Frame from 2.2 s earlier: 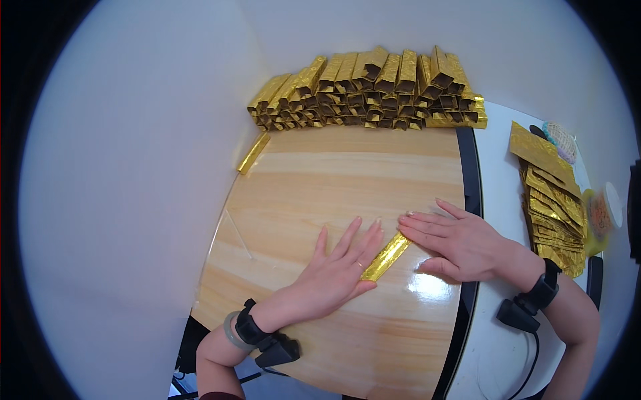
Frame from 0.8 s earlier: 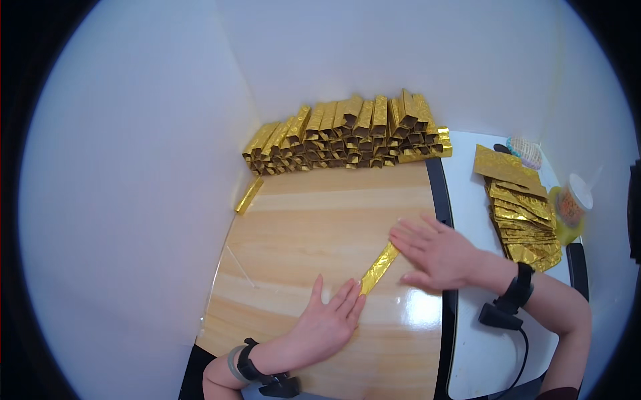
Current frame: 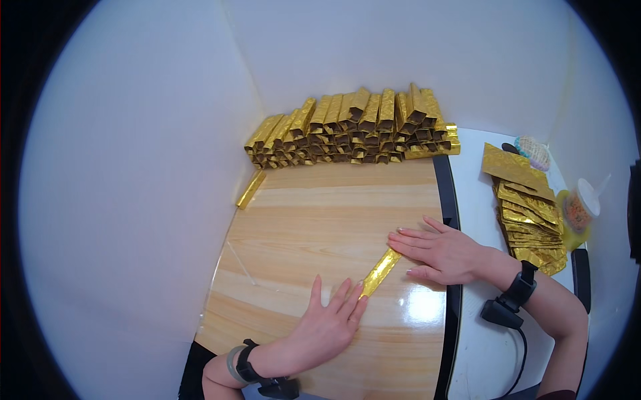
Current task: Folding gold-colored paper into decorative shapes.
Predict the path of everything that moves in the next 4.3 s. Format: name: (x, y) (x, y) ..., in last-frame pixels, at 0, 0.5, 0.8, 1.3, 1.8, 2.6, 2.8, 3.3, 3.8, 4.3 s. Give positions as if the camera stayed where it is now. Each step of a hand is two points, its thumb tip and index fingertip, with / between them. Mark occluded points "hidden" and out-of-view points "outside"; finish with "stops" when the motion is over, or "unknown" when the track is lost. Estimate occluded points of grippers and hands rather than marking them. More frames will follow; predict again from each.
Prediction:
folded gold foil paper strip: (381, 271) (378, 267) (393, 256) (443, 211) (458, 207) (455, 232) (461, 267) (463, 305) (457, 324) (446, 341)
left hand: (350, 325)/(360, 298) (343, 311)/(351, 300) (383, 273)/(373, 266) (438, 218)/(445, 235) (441, 236)/(440, 246) (439, 231)/(436, 189) (441, 246)/(449, 203) (454, 292)/(461, 286) (466, 314)/(475, 302) (467, 299)/(469, 281)
right hand: (408, 275)/(393, 238) (408, 257)/(390, 238) (420, 247)/(404, 236) (461, 194)/(451, 187) (479, 177)/(472, 172) (471, 223)/(475, 170) (473, 247)/(474, 193) (474, 290)/(474, 249) (475, 304)/(474, 276) (477, 292)/(470, 277)

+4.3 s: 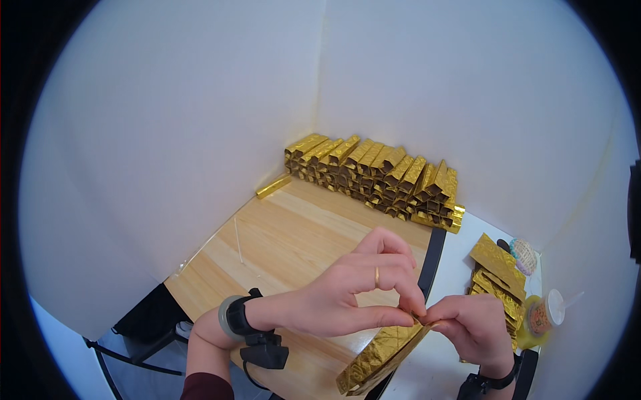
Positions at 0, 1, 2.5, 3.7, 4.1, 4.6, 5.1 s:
folded gold foil paper strip: (381, 358) (384, 323) (425, 232) (401, 357) (398, 352) (402, 345) (403, 342)
left hand: (408, 330)/(414, 316) (415, 293)/(419, 283) (366, 220)/(374, 186) (403, 332)/(422, 304) (407, 337)/(418, 315) (406, 339)/(403, 320) (410, 339)/(413, 312)
right hand: (418, 334)/(417, 319) (427, 321)/(430, 307) (477, 265)/(479, 271) (417, 336)/(424, 323) (423, 328)/(431, 321) (426, 317)/(429, 311) (420, 323)/(425, 312)

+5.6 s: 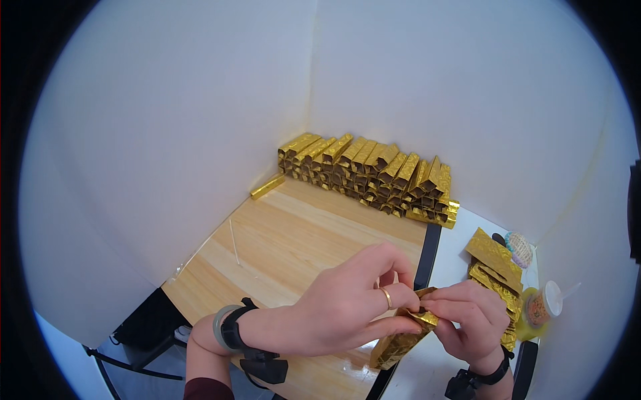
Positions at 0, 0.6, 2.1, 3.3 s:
folded gold foil paper strip: (401, 340) (401, 343) (382, 342) (390, 347)
left hand: (407, 333)/(411, 311) (408, 331)/(419, 310) (405, 317)/(413, 300) (397, 319)/(390, 310)
right hand: (421, 315)/(427, 302) (418, 318)/(422, 307) (415, 321)/(416, 305) (411, 325)/(414, 311)

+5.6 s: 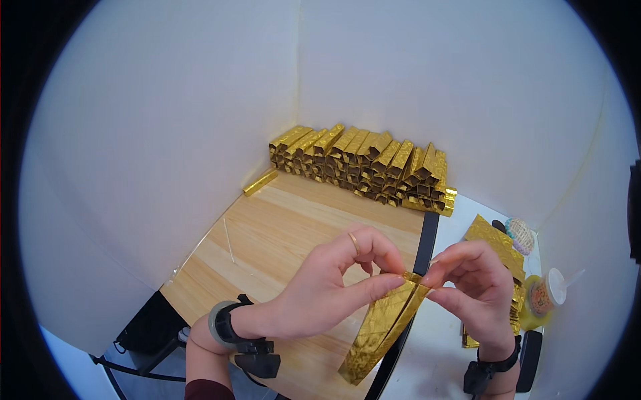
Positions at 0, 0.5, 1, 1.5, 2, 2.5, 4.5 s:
folded gold foil paper strip: (383, 328) (376, 341) (360, 346) (372, 353) (379, 365) (366, 363) (402, 360)
left hand: (396, 285)/(395, 269) (398, 298)/(400, 285) (397, 306)/(403, 299) (398, 310)/(405, 299) (400, 330)/(409, 317) (401, 326)/(409, 315) (402, 319)/(416, 300)
right hand: (428, 296)/(436, 258) (425, 307)/(429, 261) (416, 317)/(408, 267) (424, 321)/(419, 271) (421, 330)/(427, 318) (423, 329)/(419, 320) (420, 323)/(429, 317)

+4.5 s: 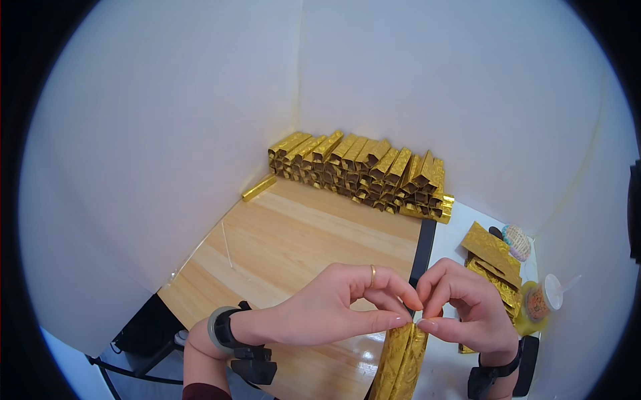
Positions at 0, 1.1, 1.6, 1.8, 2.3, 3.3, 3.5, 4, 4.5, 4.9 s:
folded gold foil paper strip: (400, 365) (419, 302) (414, 296) (414, 302) (410, 313) (413, 305) (414, 303) (406, 292) (409, 286) (413, 288)
left hand: (399, 324)/(413, 307) (390, 298)/(381, 288) (392, 298)/(395, 286) (393, 302)/(396, 291) (396, 315)/(398, 307) (397, 306)/(402, 299) (397, 310)/(403, 303) (397, 292)/(397, 284) (396, 293)/(395, 280) (393, 295)/(410, 284)
right hand: (417, 329)/(426, 323) (410, 316)/(419, 286) (419, 308)/(425, 285) (424, 313)/(421, 292) (424, 316)/(416, 295) (425, 305)/(424, 294) (427, 305)/(423, 296) (408, 297)/(413, 275) (416, 298)/(424, 281) (416, 298)/(424, 284)

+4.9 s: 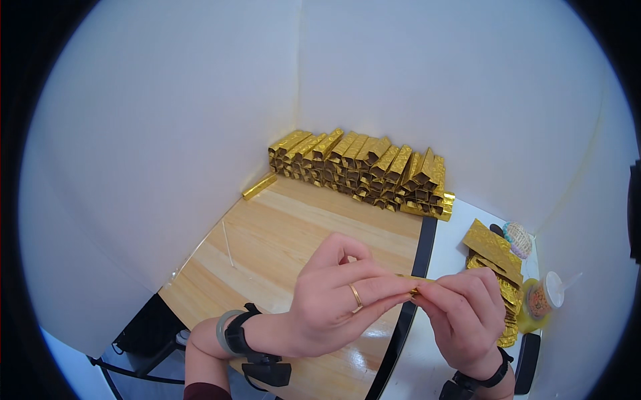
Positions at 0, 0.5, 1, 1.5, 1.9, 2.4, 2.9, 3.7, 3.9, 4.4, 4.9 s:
folded gold foil paper strip: (415, 286) (431, 223) (449, 260) (392, 357) (381, 376) (382, 379) (387, 375) (390, 364) (387, 364) (416, 286) (414, 283)
left hand: (394, 294)/(412, 283) (353, 236)/(351, 229) (377, 291)/(382, 289) (399, 334)/(407, 315) (395, 357)/(399, 339) (403, 358)/(396, 345) (402, 352)/(397, 339) (407, 327)/(399, 316) (409, 330)/(400, 317) (396, 310)/(410, 281) (384, 292)/(405, 277)
right hand: (417, 296)/(425, 282) (485, 248)/(521, 213) (499, 237)/(499, 238) (418, 327)/(418, 319) (412, 355)/(406, 343) (412, 360)/(402, 350) (415, 355)/(404, 345) (420, 326)/(409, 327) (416, 319)/(409, 322) (429, 286)/(427, 283) (421, 293)/(418, 284)

